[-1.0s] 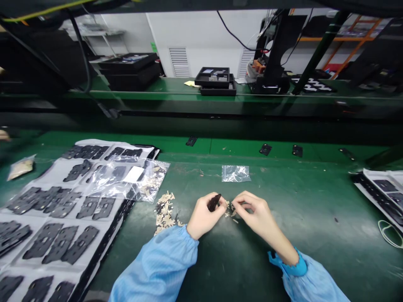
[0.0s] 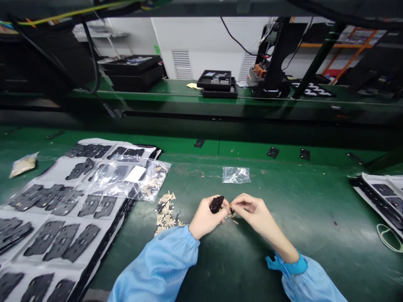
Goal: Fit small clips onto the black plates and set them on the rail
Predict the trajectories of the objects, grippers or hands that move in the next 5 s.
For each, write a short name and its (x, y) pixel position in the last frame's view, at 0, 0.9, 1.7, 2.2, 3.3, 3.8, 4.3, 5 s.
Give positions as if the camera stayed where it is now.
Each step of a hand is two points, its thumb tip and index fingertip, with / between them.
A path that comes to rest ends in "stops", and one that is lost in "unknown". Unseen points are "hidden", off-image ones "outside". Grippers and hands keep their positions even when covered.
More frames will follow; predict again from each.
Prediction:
black plastic plate: (216, 204) (214, 204) (220, 212) (220, 213) (219, 213) (214, 203) (215, 205) (216, 192)
small black adhesive clip: (230, 206) (230, 206) (242, 196) (238, 198) (233, 204) (233, 200) (235, 202) (225, 199)
left hand: (229, 208)/(229, 207) (224, 206)/(227, 210) (226, 211)/(230, 215) (226, 212)/(228, 216) (231, 208)/(235, 205) (228, 202)/(231, 203) (222, 200)/(223, 198) (220, 193)/(216, 193)
right hand: (233, 206)/(232, 207) (234, 207)/(232, 211) (244, 195)/(245, 199) (240, 199)/(239, 202) (234, 203)/(236, 205) (235, 203)/(233, 202) (237, 201)/(237, 204) (235, 202)/(226, 204)

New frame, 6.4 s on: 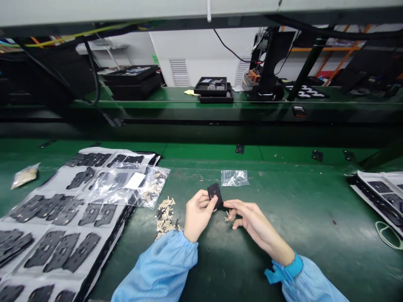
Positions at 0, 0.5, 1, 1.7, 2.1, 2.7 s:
black plastic plate: (215, 196) (217, 198) (219, 201) (220, 200) (222, 203) (220, 205)
left hand: (220, 197)/(214, 198) (222, 200)/(215, 201) (224, 201)/(218, 201) (223, 201)/(218, 201) (223, 204)/(220, 200) (223, 205)/(222, 204)

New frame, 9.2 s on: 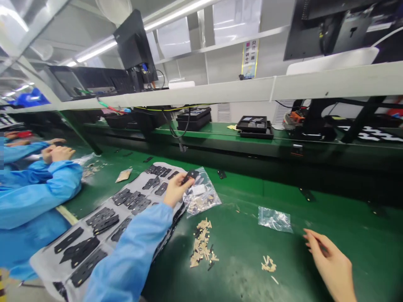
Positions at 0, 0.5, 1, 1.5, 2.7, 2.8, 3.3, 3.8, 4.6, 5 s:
black plastic plate: (190, 177) (256, 252) (211, 250) (205, 264) (236, 246) (247, 243) (251, 249) (249, 250) (250, 252) (247, 246)
small black adhesive clip: hidden hidden hidden hidden (257, 248) (268, 243) (269, 249) stops
left hand: (194, 182)/(194, 179) (246, 242)/(255, 228) (216, 241)/(217, 229) (214, 264)/(216, 260) (256, 249)/(254, 252) (268, 246)/(266, 248) (270, 254)/(270, 259) (265, 253)/(267, 261) (262, 256)/(264, 262) (261, 252)/(263, 253)
right hand: (302, 236)/(298, 231) (270, 255)/(260, 249) (256, 259)/(250, 258) (259, 254)/(254, 256) (266, 252)/(258, 250) (273, 249)/(266, 246) (273, 252)/(271, 249) (270, 252)/(267, 255) (274, 256)/(271, 258) (280, 259)/(268, 255)

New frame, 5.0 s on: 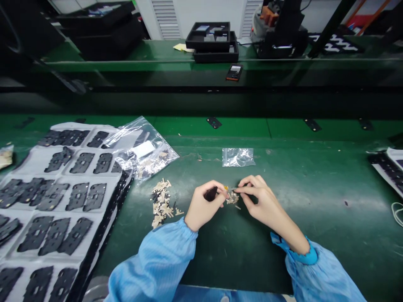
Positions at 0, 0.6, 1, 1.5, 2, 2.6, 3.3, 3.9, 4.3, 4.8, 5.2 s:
black plastic plate: (211, 194) (215, 199) (212, 196) (221, 202) (216, 203) (210, 196) (205, 193) (215, 180) stops
small black adhesive clip: (234, 190) (231, 194) (231, 194) (239, 184) (236, 187) (229, 187) (235, 191) (224, 187) stops
left hand: (226, 194)/(227, 195) (230, 195)/(231, 196) (224, 193)/(228, 198) (229, 200)/(233, 199) (228, 197)/(232, 195) (227, 192)/(231, 188) (213, 187)/(213, 187) (217, 181)/(216, 172) stops
right hand: (243, 193)/(233, 193) (234, 194)/(233, 197) (234, 195)/(232, 198) (242, 184)/(242, 185) (237, 187)/(238, 190) (235, 191)/(232, 188) (238, 189)/(236, 191) (236, 190)/(226, 192) (237, 189)/(226, 191) (236, 189)/(226, 193) (239, 187)/(229, 191)

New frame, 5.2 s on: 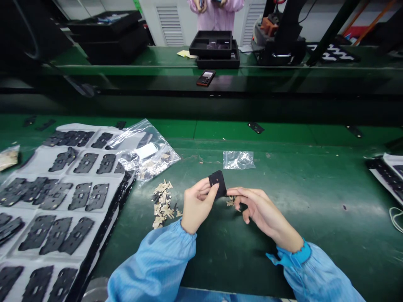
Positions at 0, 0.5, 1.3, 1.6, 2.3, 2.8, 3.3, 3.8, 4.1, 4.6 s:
black plastic plate: (217, 185) (219, 187) (220, 188) (222, 189) (223, 189) (225, 193) (223, 197) (226, 200) (230, 198) (231, 195)
small black adhesive clip: (226, 191) (229, 194) (229, 199) (231, 198) hidden hidden hidden hidden hidden hidden
left hand: (220, 185)/(219, 176) (223, 186)/(221, 179) (223, 186)/(223, 181) (223, 188)/(225, 182) (223, 188)/(224, 181) (226, 194)/(227, 186) (224, 195)/(225, 195) (226, 197)/(229, 196) (226, 200)/(232, 197) (228, 201)/(234, 199)
right hand: (239, 189)/(229, 193) (238, 190)/(230, 192) (232, 199)/(231, 198) (232, 197)/(232, 200) (235, 196)/(228, 190) (236, 194)/(234, 191) (233, 199)/(229, 197) (239, 198)/(230, 201) (247, 201)/(233, 198) (249, 204)/(235, 199)

